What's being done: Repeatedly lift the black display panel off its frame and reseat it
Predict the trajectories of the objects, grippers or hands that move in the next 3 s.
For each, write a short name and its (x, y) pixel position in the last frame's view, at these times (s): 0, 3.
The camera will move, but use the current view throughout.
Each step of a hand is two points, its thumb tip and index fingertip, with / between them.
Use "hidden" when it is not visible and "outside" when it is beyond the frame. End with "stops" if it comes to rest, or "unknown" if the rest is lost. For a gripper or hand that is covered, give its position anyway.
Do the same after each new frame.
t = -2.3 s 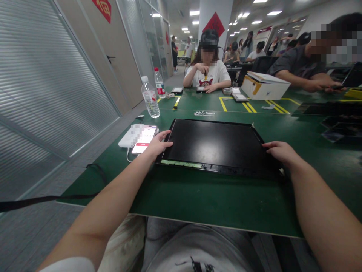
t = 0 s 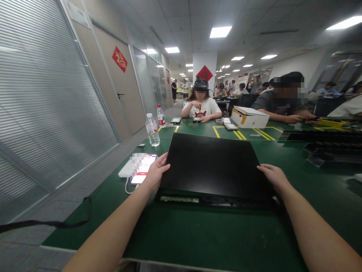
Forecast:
black display panel: (214, 166) (286, 161)
left hand: (172, 166)/(170, 153) (178, 180)/(180, 172)
right hand: (256, 166)/(256, 167) (291, 174)/(302, 172)

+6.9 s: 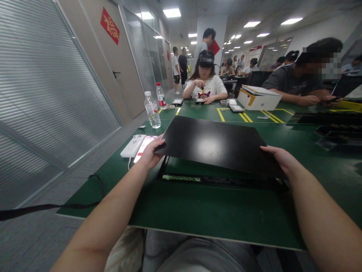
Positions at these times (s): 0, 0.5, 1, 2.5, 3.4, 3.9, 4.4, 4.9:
black display panel: (214, 144) (218, 144) (218, 147) (213, 150) stops
left hand: (166, 141)/(170, 132) (169, 142)/(172, 141) (174, 147)/(171, 143) (173, 148)/(170, 144) (176, 150)/(174, 147) stops
right hand: (258, 151)/(253, 148) (261, 150)/(256, 145) (260, 150)/(256, 150) (262, 148)/(261, 144) unknown

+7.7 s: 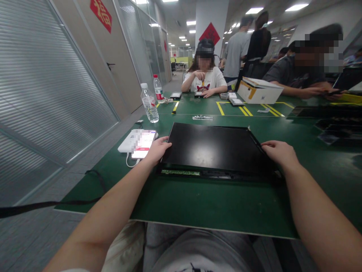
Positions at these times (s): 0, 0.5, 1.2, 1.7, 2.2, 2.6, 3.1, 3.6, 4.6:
left hand: (172, 145)/(172, 137) (173, 143)/(172, 138) (174, 141)/(173, 137) (172, 147)/(173, 144) (172, 148)/(171, 145) (173, 149)/(171, 145) (171, 148)/(171, 144) (172, 148)/(171, 144) (173, 156)/(173, 144)
right hand: (264, 147)/(261, 147) (261, 152)/(257, 150) stops

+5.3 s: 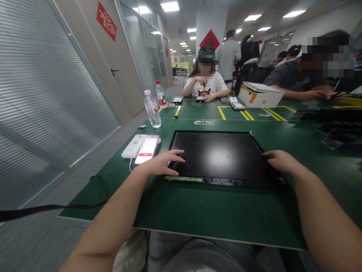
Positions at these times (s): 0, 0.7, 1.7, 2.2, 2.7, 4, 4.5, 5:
left hand: (177, 175)/(185, 163) (177, 175)/(184, 169) (179, 169)/(182, 161) (169, 151)/(171, 144) (170, 155)/(169, 143) (169, 154)/(171, 142) (170, 156)/(176, 149) (171, 153)/(177, 153)
right hand: (269, 163)/(259, 158) (270, 164)/(258, 159) (264, 163)/(258, 161) (265, 163)/(257, 160) (267, 162)/(258, 158) (264, 159)/(259, 155) (264, 157)/(260, 155) (267, 157)/(260, 153)

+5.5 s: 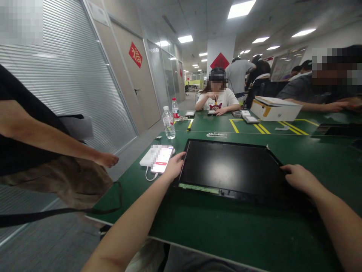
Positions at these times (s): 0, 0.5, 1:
left hand: (183, 162)/(187, 153) (189, 163)/(185, 153) (192, 166)/(189, 156)

